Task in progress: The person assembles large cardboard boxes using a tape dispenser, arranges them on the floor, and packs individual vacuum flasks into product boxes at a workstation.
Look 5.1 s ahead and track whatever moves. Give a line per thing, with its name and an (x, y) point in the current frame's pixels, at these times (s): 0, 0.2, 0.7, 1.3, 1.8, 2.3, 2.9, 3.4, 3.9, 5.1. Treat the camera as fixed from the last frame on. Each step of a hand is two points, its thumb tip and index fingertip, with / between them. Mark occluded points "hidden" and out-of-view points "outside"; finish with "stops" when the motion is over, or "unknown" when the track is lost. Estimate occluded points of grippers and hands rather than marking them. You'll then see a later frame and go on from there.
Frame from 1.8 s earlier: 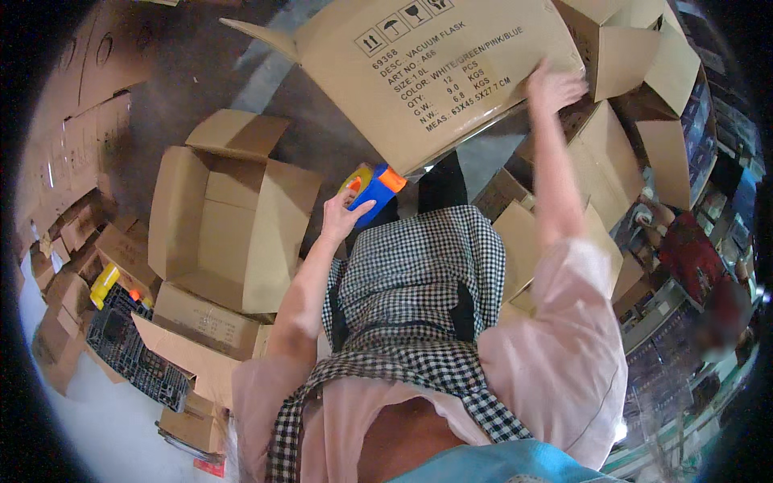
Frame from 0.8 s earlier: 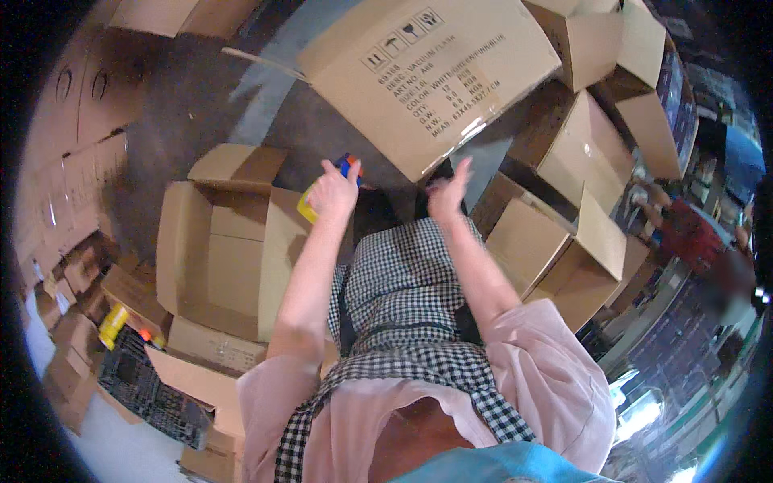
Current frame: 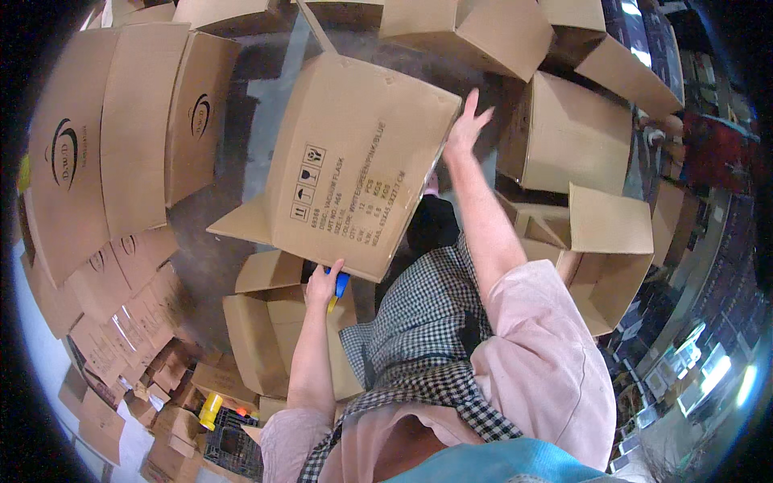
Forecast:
blue and orange tape dispenser: (337, 287) (337, 287) (329, 300) (242, 303) (440, 91) (597, 103) (636, 197) (597, 145) (564, 89) (541, 65)
large printed cardboard box: (356, 163) (349, 165) (343, 175) (418, 202) (599, 225) (594, 282) (589, 289) (557, 252) (566, 239) (592, 193)
left hand: (342, 262)/(326, 265) (339, 261)/(326, 264) (334, 270)/(333, 265) (251, 276)/(248, 253) (454, 125)/(469, 111) (587, 113)/(605, 103) (632, 227)/(625, 189) (583, 194)/(581, 165) (550, 125)/(555, 111) (534, 93)/(535, 83)
right hand: (476, 93)/(488, 109) (452, 88)/(466, 95) (305, 109)/(334, 95) (527, 399)/(593, 335) (508, 376)/(518, 360) (597, 327)/(604, 334) (594, 369)/(569, 364) (513, 305)/(490, 346) (492, 302)/(492, 341) (621, 296)/(619, 301)

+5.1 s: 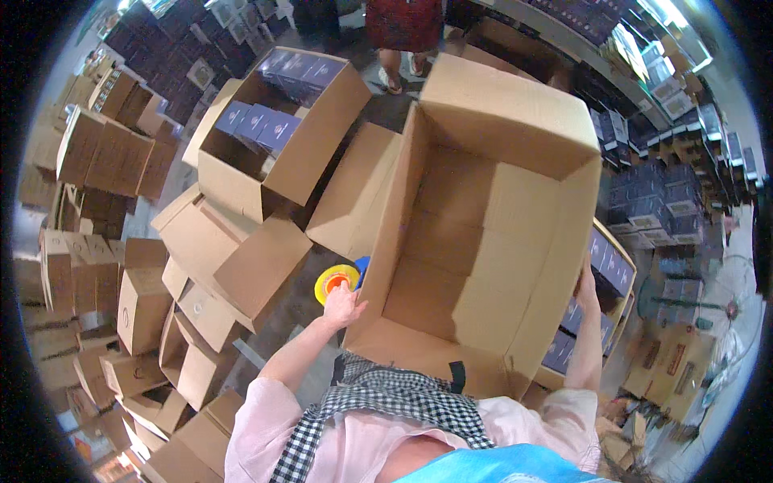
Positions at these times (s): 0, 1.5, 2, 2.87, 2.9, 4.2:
blue and orange tape dispenser: (342, 280) (233, 380) (227, 382) (194, 383) (185, 378) (110, 357)
large printed cardboard box: (477, 242) (369, 142) stops
large printed cardboard box: (230, 254) (230, 254) (179, 283) (140, 296) (141, 288) (108, 304)
left hand: (364, 301)/(357, 290) (239, 372)/(237, 371) (226, 379)/(226, 378) (186, 377)/(187, 378) (180, 375)/(180, 375) (111, 366)/(106, 360)
right hand: (581, 257)/(591, 246) (243, 278)/(235, 264) (196, 296)/(193, 292) (149, 295)/(138, 286) (152, 292)/(140, 282) (107, 301)/(113, 321)

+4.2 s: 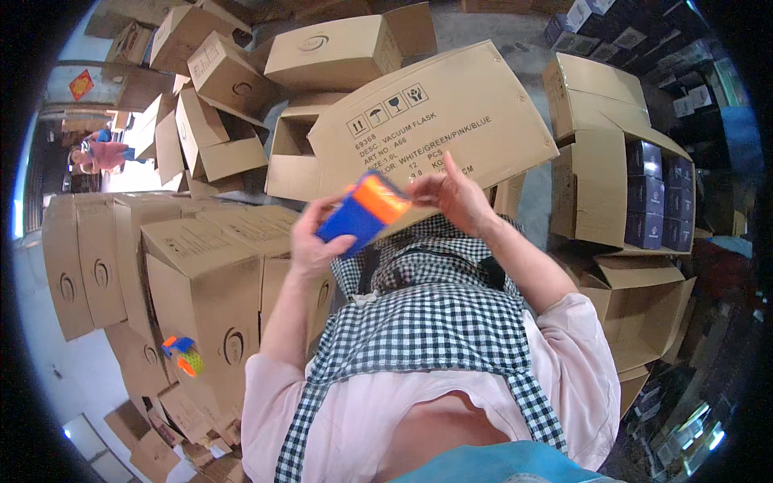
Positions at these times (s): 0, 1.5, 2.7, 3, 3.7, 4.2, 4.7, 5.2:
blue and orange tape dispenser: (360, 215) hidden (354, 252) (340, 183) (338, 212) (328, 217) (288, 159) outside
large printed cardboard box: (429, 133) (396, 128) (416, 126) (397, 147) (421, 145) (426, 141) (418, 92) (594, 55)
left hand: (351, 233)/(333, 197) (254, 253)/(259, 247) (362, 260)/(362, 252) (359, 206)/(365, 187) (373, 194)/(354, 204) (352, 213)/(339, 220) (309, 161)/(298, 167) (518, 25)/(506, 5)
right hand: (452, 151)/(423, 177) (564, 162)/(584, 113) (386, 197)/(392, 178) (379, 245)/(369, 235) (427, 211)/(430, 199) (501, 187)/(535, 169) (522, 149)/(526, 145) (624, 141)/(625, 139)

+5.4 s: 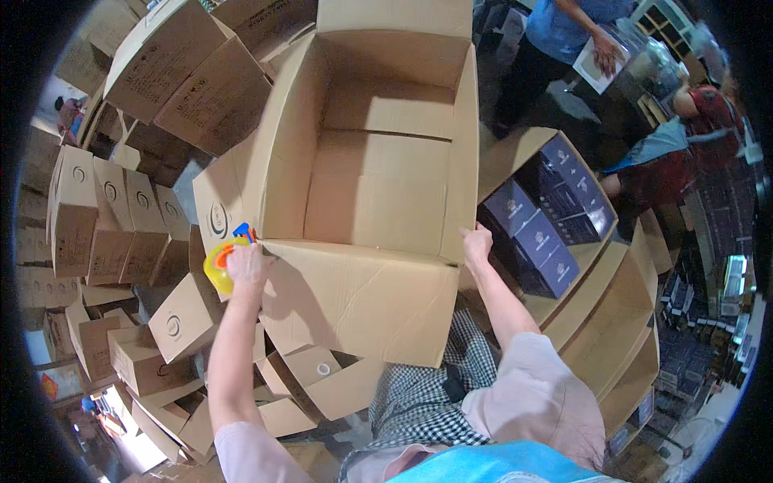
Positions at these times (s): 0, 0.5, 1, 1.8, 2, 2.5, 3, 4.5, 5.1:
blue and orange tape dispenser: (230, 258) (235, 229) (229, 218) (286, 219) (309, 234) (289, 242) (348, 245) outside (337, 463)
large printed cardboard box: (368, 187) (358, 148) (347, 150) (389, 143) (390, 149) (387, 162) (414, 142) hidden (360, 273)
large printed cardboard box: (225, 205) (225, 205) (225, 205) (225, 205) (225, 205) (225, 205) (225, 205) (260, 464) (268, 445)
left hand: (270, 265)/(256, 260) (257, 226)/(245, 219) (253, 213)/(241, 205) (290, 191)/(286, 207) (310, 205)/(303, 226) (307, 220)/(300, 227) (364, 247)/(358, 241) outside/(285, 482) (323, 457)/(321, 453)
right hand: (461, 231)/(464, 224) (459, 249)/(460, 241) (458, 261)/(458, 253) (448, 257)/(455, 250) (440, 265)/(446, 255) (431, 284)/(440, 273) (444, 224)/(454, 220) unknown

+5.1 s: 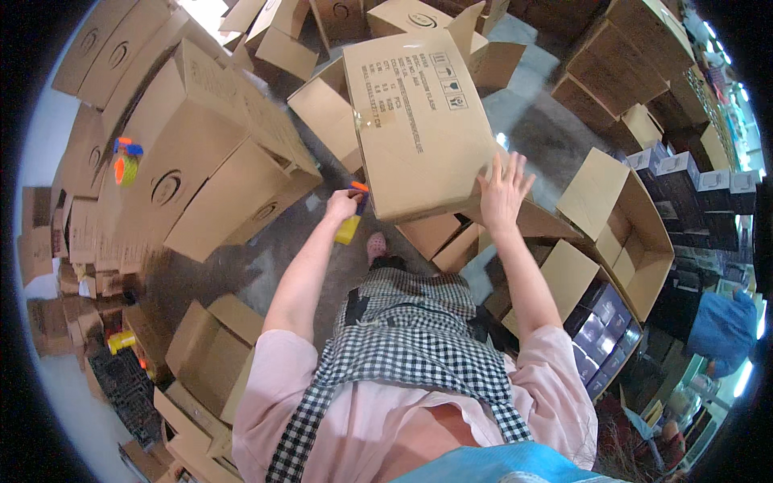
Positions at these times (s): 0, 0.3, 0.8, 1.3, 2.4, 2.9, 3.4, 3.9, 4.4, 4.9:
blue and orange tape dispenser: (351, 213) (305, 121) (330, 62) (286, 115) (450, 224) (442, 227) (434, 231) (423, 237) (335, 214) (341, 212)
large printed cardboard box: (420, 127) (409, 119) (412, 105) (418, 164) (452, 169) (461, 178) (447, 174) (468, 178) (457, 190) (442, 168)
left hand: (362, 195)/(361, 192) (319, 112)/(319, 107) (324, 76)/(335, 76) (280, 125)/(295, 112) (448, 213)/(431, 200) (446, 218)/(430, 211) (444, 225)/(425, 213) (417, 230)/(405, 220) (329, 211)/(324, 205) (329, 210)/(330, 204)
right hand: (475, 184)/(503, 159) (426, 199)/(484, 200) (466, 183)/(501, 185) (508, 195)/(535, 190) (522, 254)/(514, 260) (547, 272)/(535, 275) (485, 250)/(486, 261) (527, 226)/(523, 246) (548, 244)/(547, 267) (439, 206)/(466, 194)

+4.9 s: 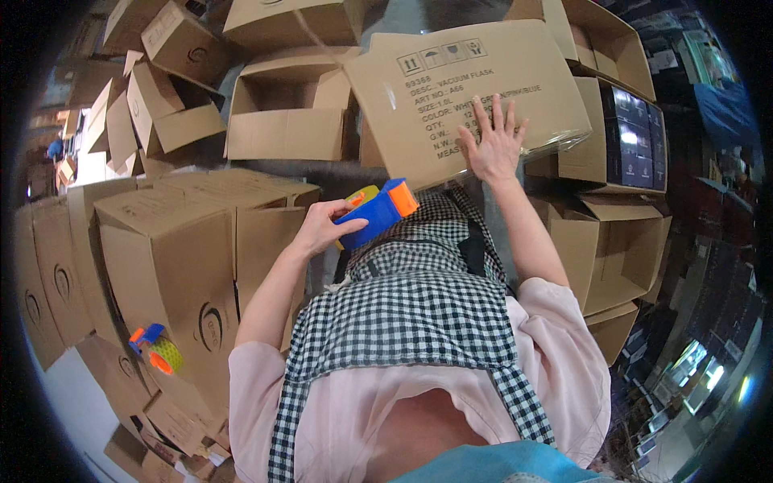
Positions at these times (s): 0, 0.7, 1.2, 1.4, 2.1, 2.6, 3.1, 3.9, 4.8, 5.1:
blue and orange tape dispenser: (374, 214) (354, 189) (362, 186) (366, 185) (350, 170) (365, 175) (359, 182) (360, 191) (239, 126) (329, 195)
large printed cardboard box: (465, 103) (492, 92) (506, 94) (491, 89) (489, 100) (486, 98) (478, 86) (499, 11) (427, 30) (454, 81)
left hand: (364, 224)/(356, 214) (395, 200)/(382, 189) (374, 163)/(366, 152) (369, 165)/(362, 162) (356, 153)/(346, 146) (395, 150)/(368, 156) (370, 155)/(356, 164) (351, 179)/(344, 172) (271, 116)/(263, 117) (332, 169)/(326, 164)
right hand: (461, 130)/(477, 99) (503, 127)/(547, 137) (590, 111)/(596, 117) (516, 130)/(531, 144) (440, 170)/(470, 160) (420, 185)/(397, 163) (519, 176)/(519, 168) (339, 57)/outside (524, 75)/(522, 85) (543, 93)/(564, 92)

